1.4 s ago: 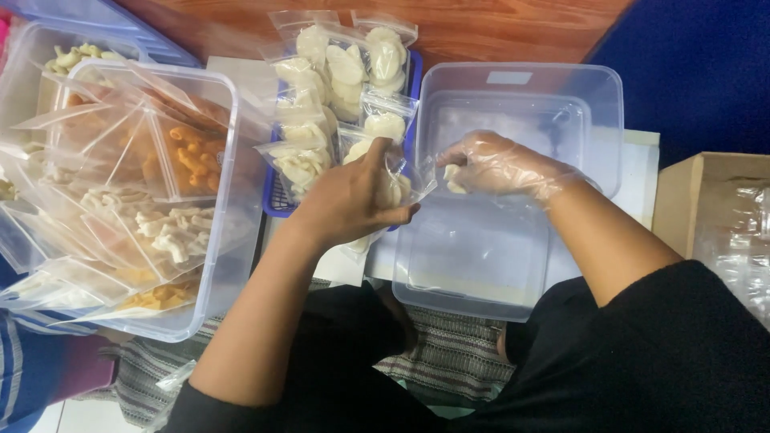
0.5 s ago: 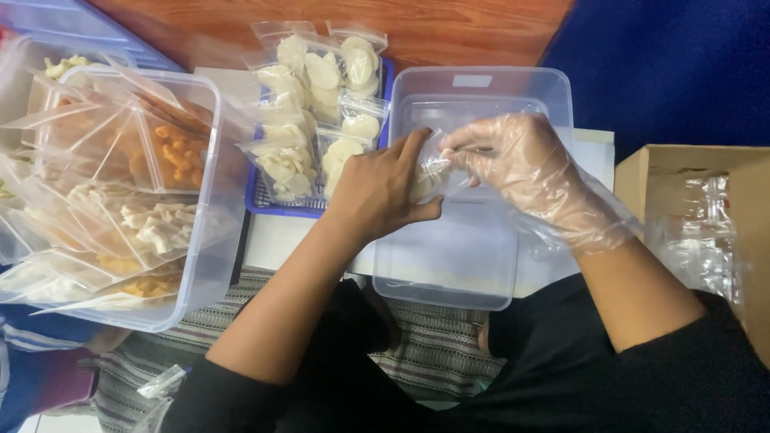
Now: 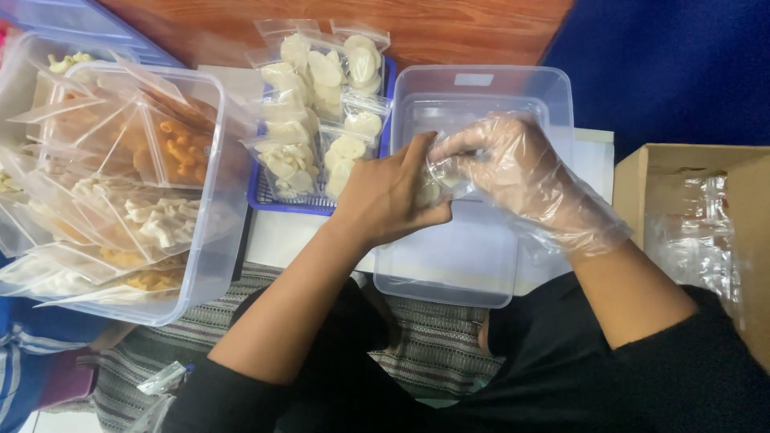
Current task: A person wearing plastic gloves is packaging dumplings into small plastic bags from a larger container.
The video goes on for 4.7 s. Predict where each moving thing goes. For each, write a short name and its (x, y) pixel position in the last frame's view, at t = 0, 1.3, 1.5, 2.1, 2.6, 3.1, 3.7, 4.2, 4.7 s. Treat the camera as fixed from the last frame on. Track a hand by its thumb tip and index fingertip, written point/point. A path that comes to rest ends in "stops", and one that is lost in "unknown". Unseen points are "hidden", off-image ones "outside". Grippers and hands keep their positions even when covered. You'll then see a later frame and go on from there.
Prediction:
zip bag of white dumplings: (433, 183) (417, 201) (419, 201) (412, 209) (418, 210) (406, 212) (327, 172) (336, 176) (347, 178)
left hand: (450, 204)/(427, 138) (440, 235)/(433, 191) (437, 234)/(429, 191) (430, 247)/(428, 202) (438, 247)/(422, 218) (422, 243)/(404, 215) (353, 196)/(331, 174) (361, 199)/(342, 164) (370, 202)/(355, 168)
right hand: (444, 165)/(432, 155) (454, 169)/(447, 171) (454, 180)/(450, 177) (479, 194)/(439, 174) (444, 216)/(422, 163) (413, 199)/(412, 173) (415, 173)/(403, 157) (409, 187)/(411, 178) (400, 179)/(403, 173)

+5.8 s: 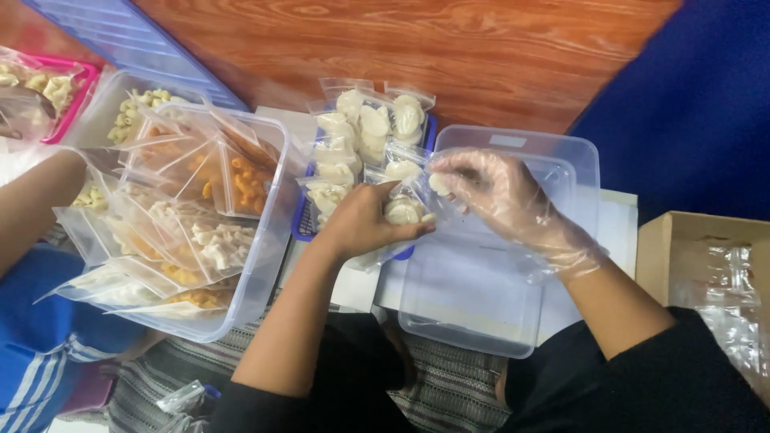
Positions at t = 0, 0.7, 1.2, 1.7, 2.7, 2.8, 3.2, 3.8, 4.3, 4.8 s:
zip bag of white dumplings: (403, 212) (427, 228) (421, 247) (415, 240) (426, 255) (430, 257) (431, 262) (433, 263) (440, 271) (397, 185)
left hand: (426, 234)/(404, 194) (458, 257)/(425, 208) (450, 270)/(423, 226) (448, 261)/(420, 232) (458, 284)/(433, 233) (458, 283)/(436, 237) (460, 296)/(447, 244) (457, 299)/(445, 249) (469, 314)/(458, 245) (425, 200)/(404, 172)
right hand: (446, 179)/(437, 165) (463, 222)/(457, 199) (444, 260)/(424, 185) (458, 245)/(452, 182) (467, 259)/(450, 220) (465, 267)/(454, 225) (457, 276)/(444, 228) (443, 279)/(441, 185) (447, 287)/(420, 207) (450, 189)/(436, 185)

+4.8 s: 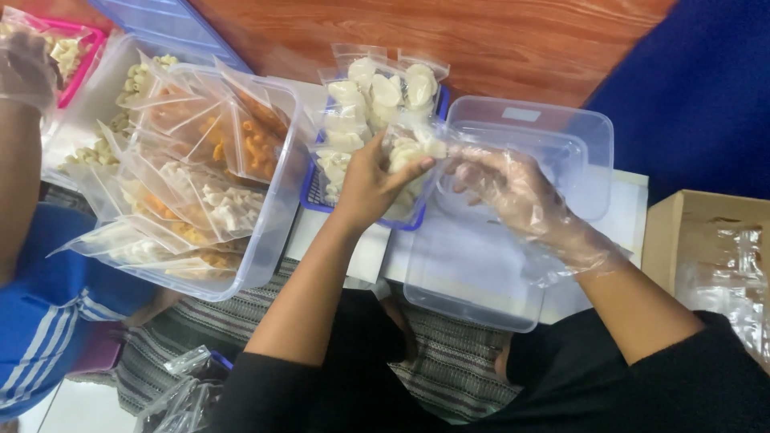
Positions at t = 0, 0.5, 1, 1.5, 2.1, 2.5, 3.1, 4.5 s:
zip bag of white dumplings: (409, 159) (431, 200) (448, 206) (430, 213) (434, 220) (431, 225) (428, 243) (438, 243)
left hand: (436, 174)/(416, 147) (438, 157)/(433, 159) (431, 157)/(444, 171) (421, 149)/(433, 177) (437, 160)/(441, 190) (458, 185)/(447, 175) (454, 183)/(454, 186) (440, 205)/(444, 201)
right hand: (463, 161)/(447, 160) (456, 145)/(455, 152) (473, 153)/(461, 150) (453, 197)/(455, 180) (462, 199)/(465, 201) (465, 181)/(469, 188) (461, 201)/(476, 208) (458, 203)/(460, 199)

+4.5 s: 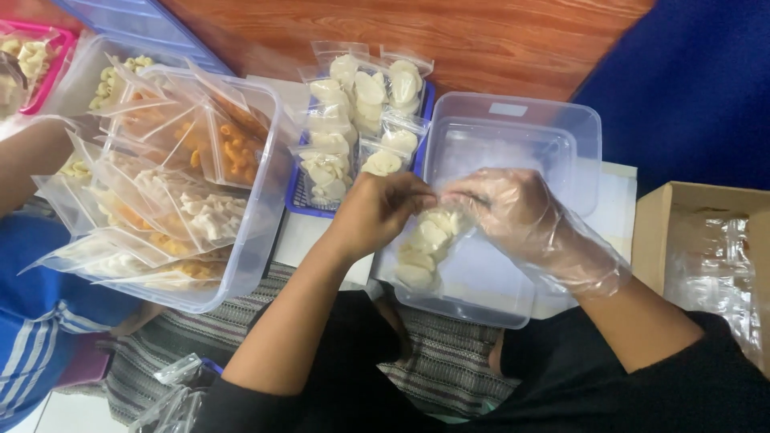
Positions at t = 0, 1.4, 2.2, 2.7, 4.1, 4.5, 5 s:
zip bag of white dumplings: (427, 243) (362, 186) stops
zip bag of white dumplings: hidden (322, 110) hidden hidden (346, 78) (354, 92) (351, 127)
zip bag of white dumplings: (401, 140) hidden (382, 87) (390, 90) (360, 98) stops
left hand: (427, 202)/(431, 198) (334, 174)/(334, 167) (411, 167)/(404, 149) (432, 166)/(412, 153) (385, 140)/(389, 137) (384, 135)/(389, 124) (367, 182)/(377, 155)
right hand: (446, 200)/(448, 195) (365, 123)/(371, 121) (412, 64)/(396, 46) (416, 74)/(400, 58) (389, 98)/(384, 95) (385, 93)/(380, 103) (407, 116)/(412, 98)

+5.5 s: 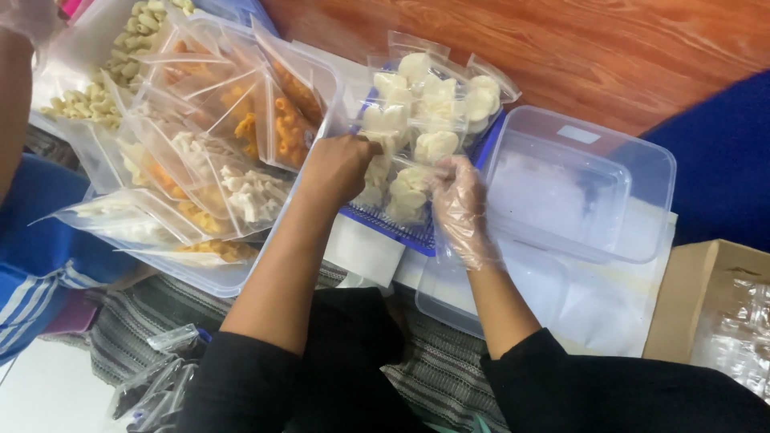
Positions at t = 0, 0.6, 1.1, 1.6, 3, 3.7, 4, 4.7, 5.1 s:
zip bag of white dumplings: (410, 192) (413, 193) (419, 179) (413, 195) (440, 201) stops
zip bag of white dumplings: (383, 126) (385, 128) (390, 120) (433, 116) (435, 133) (442, 142) stops
left hand: (361, 173)/(372, 157) (365, 167)/(371, 159) (374, 153)/(379, 141) (424, 124)/(416, 82) (420, 125)/(422, 126) (421, 137)/(424, 140) (425, 144)/(427, 141) (424, 143)/(420, 148) (412, 149)/(411, 147)
right hand: (425, 176)/(442, 163) (412, 188)/(430, 170) (412, 197)/(439, 169) (406, 195)/(466, 157) (434, 127)/(442, 130) (442, 142)/(449, 147) (447, 141)/(444, 147) (444, 136)/(448, 143) (447, 148)/(444, 146)

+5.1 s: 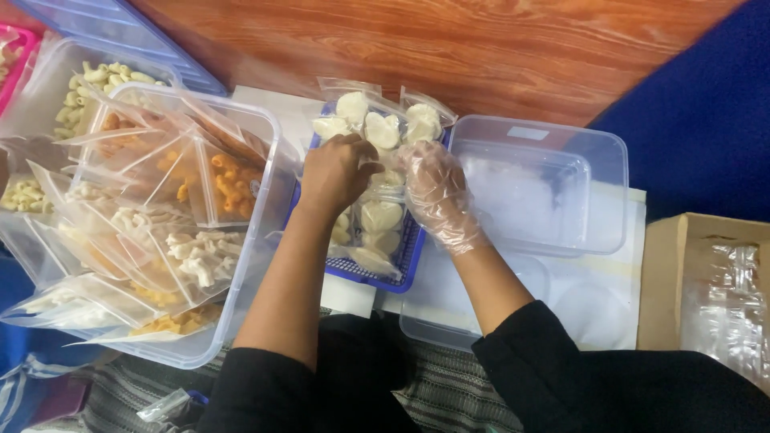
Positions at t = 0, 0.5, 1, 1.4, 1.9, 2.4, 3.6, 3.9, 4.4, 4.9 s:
zip bag of white dumplings: (375, 255) (375, 255) (375, 255) (375, 255) (375, 255) (374, 219) (382, 188) (377, 182) (382, 187) (377, 172)
zip bag of white dumplings: (387, 171) (389, 163) (412, 170) (405, 143) (405, 143) (405, 143) (405, 143) (405, 143) (374, 139) (385, 135)
zip bag of white dumplings: (339, 238) (339, 238) (339, 238) (339, 238) (339, 238) (339, 238) (337, 178) (335, 177) (339, 187) (339, 187)
left hand: (374, 166)/(372, 165) (365, 149)/(370, 156) (392, 160)/(399, 151) (369, 149)/(379, 102) (325, 181)/(332, 181) (360, 268)/(363, 265) (350, 193)/(314, 185) (351, 193)/(303, 158) (384, 208)/(390, 183) (398, 199)/(417, 171)
right hand: (405, 163)/(401, 162) (409, 159)/(404, 141) (399, 252)/(425, 227) (406, 227)/(422, 197) (369, 287)/(369, 287) (390, 246)/(375, 232) (365, 216)/(375, 221) (377, 208)/(364, 194) (392, 119)/(392, 113) (397, 102)/(408, 107)

